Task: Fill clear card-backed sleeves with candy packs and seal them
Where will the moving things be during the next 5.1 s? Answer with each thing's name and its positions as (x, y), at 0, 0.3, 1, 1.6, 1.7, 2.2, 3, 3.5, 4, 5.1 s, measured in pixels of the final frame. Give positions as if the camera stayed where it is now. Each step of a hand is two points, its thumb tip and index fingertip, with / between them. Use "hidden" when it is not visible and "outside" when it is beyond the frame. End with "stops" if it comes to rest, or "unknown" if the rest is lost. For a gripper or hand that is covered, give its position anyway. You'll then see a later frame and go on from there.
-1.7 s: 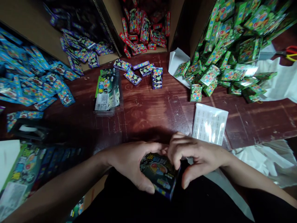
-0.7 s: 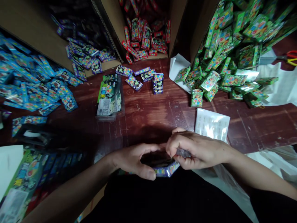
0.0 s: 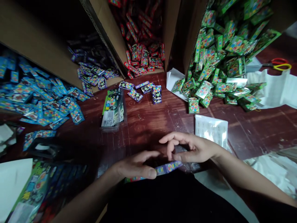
clear sleeve with printed card: (155, 168) (161, 167) (156, 141) (153, 141) (151, 140) (141, 111) (132, 107) (139, 126) (141, 155) (137, 162)
purple candy pack: (173, 166) (173, 164) (166, 118) (163, 114) (152, 110) (140, 101) (129, 98) (144, 109) (161, 145) (164, 125)
blue candy pack: (161, 170) (160, 171) (160, 134) (158, 131) (152, 123) hidden hidden (139, 123) (146, 155) (144, 157)
red candy pack: hidden hidden (154, 149) (152, 148) (152, 139) hidden hidden (135, 138) (128, 161) (130, 166)
green candy pack: hidden hidden (146, 163) (147, 166) (152, 159) hidden hidden (130, 150) (116, 169) (115, 173)
left hand: (156, 178)/(167, 159) (159, 198)/(175, 154) (169, 126)/(170, 119) (159, 117)/(170, 124) (146, 111)/(161, 117) (151, 103)/(135, 92) (139, 96)/(120, 89) (148, 121)/(148, 101) (149, 154)/(167, 140) (151, 138)/(158, 128)
right hand: (176, 161)/(160, 143) (177, 159)/(163, 136) (184, 106)/(195, 94) (181, 109)/(197, 97) (194, 105)/(211, 93) (146, 123)/(156, 105) (149, 121)/(159, 107) (180, 110)/(181, 92) (173, 140)/(168, 141) (156, 154)/(148, 150)

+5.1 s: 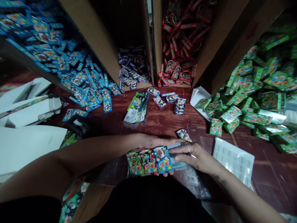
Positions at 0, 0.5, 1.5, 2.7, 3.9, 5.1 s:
clear sleeve with printed card: (155, 161) (159, 165) (152, 148) (156, 147) (157, 152) (162, 148)
purple candy pack: (184, 136) (184, 136) (178, 134) (172, 147) (161, 151) (161, 148)
blue candy pack: (163, 159) (178, 163) (187, 136) (181, 149) (182, 155) (184, 150)
red candy pack: (148, 162) (151, 167) (146, 152) (149, 151) (149, 152) (152, 150)
left hand: (175, 143)/(180, 136) (172, 144)/(179, 176) (151, 160)/(153, 133) (153, 156)/(162, 138) (151, 162)/(164, 141) (155, 156)/(167, 138)
right hand: (176, 160)/(168, 153) (186, 166)/(183, 164) (183, 143)/(179, 123) (178, 161)/(176, 132) (190, 169)/(184, 146) (191, 164)/(186, 142)

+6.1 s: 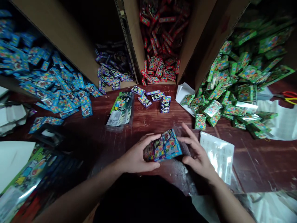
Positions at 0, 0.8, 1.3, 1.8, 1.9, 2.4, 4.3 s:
clear sleeve with printed card: (160, 149) (161, 167) (162, 169) (163, 171) (162, 174) (162, 170) (125, 176)
left hand: (157, 167)/(161, 137) (155, 145)/(157, 143) (159, 142)/(158, 144) (162, 147)/(160, 147) (162, 147)/(160, 146) (163, 144)/(161, 144) outside/(55, 184)
right hand: (181, 161)/(177, 141) (174, 149)/(171, 144) (170, 146)/(169, 146) (172, 151)/(168, 142) (161, 155)/(155, 142) (152, 159)/(151, 157) (99, 159)/(104, 154)

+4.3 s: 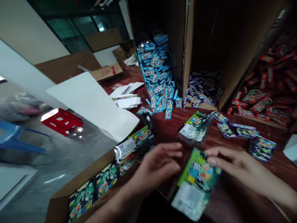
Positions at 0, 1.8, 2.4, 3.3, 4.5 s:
clear sleeve with printed card: (197, 184) (145, 152) (145, 152) (145, 152) hidden
clear sleeve with printed card: (194, 126) (193, 126) (234, 181) (244, 172) (257, 163)
blue candy pack: (168, 113) (168, 113) (168, 113) (168, 113) (211, 116)
purple candy pack: (247, 133) (247, 133) (247, 133) (247, 133) (240, 124)
left hand: (179, 169)/(179, 150) (159, 173)/(155, 163) (238, 184)/(237, 182) (239, 166)/(234, 163) (223, 129)/(219, 110)
right hand: (204, 154)/(198, 151) (186, 146)/(189, 135) (254, 176)/(252, 159) (246, 170)/(242, 175) (236, 120)/(250, 114)

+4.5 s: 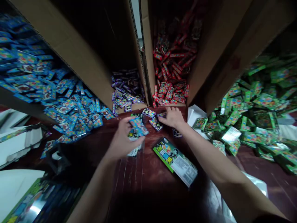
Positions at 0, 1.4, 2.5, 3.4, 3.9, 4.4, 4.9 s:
clear sleeve with printed card: (175, 161) (175, 161) (175, 161) (175, 161) (175, 161) (175, 161) (165, 181)
blue candy pack: (139, 126) (184, 158) (179, 157) (179, 157) (177, 157) (175, 156) (173, 156)
purple candy pack: (166, 117) (195, 161) (192, 162) (192, 162) (188, 164) (188, 163) (185, 162)
red candy pack: hidden hidden (195, 115) (226, 176) (224, 174) (224, 174) (212, 174)
green candy pack: (219, 147) (219, 147) (219, 147) (255, 188) (239, 169) (211, 171) (217, 170)
left hand: (147, 140)/(139, 121) (190, 172)/(195, 143) (196, 115)/(193, 106) (224, 168)/(239, 172) (204, 185)/(206, 154) (194, 186)/(201, 153) (162, 197)/(180, 180)
right hand: (160, 119)/(167, 109) (198, 175)/(205, 146) (237, 170)/(243, 157) (278, 192)/(274, 181) (246, 172)/(246, 159) (219, 170)/(222, 158) (184, 180)/(184, 151)

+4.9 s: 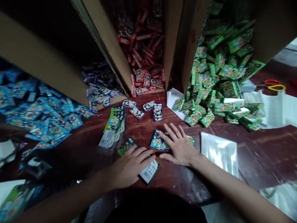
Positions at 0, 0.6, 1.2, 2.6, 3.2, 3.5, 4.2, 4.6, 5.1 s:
clear sleeve with printed card: (138, 160) (123, 166) (132, 164) (141, 161) (142, 159) (144, 158) (166, 162) (164, 170) (168, 169)
blue candy pack: (157, 140) (156, 154) (158, 159) hidden hidden hidden hidden hidden hidden
purple candy pack: (165, 142) (164, 157) (165, 159) hidden hidden hidden hidden hidden hidden
red candy pack: (184, 146) (172, 148) (173, 159) (167, 158) (166, 156) (166, 155) hidden hidden hidden
green candy pack: (190, 142) (183, 149) hidden (175, 159) (175, 156) (175, 154) hidden hidden hidden
left hand: (143, 175)/(157, 157) (138, 176)/(135, 151) (145, 178)/(146, 150) (154, 174)/(155, 148) (156, 169)/(154, 144) (159, 169)/(157, 144) (163, 149)/(158, 135) (157, 149)/(158, 146) (161, 145)/(162, 144)
right hand: (160, 157)/(159, 132) (157, 169)/(152, 148) (170, 173)/(162, 151) (173, 170)/(165, 150) (169, 167)/(164, 146) (178, 170)/(171, 140) (172, 146)/(171, 138) (175, 154)/(176, 143) (177, 152)/(176, 143)

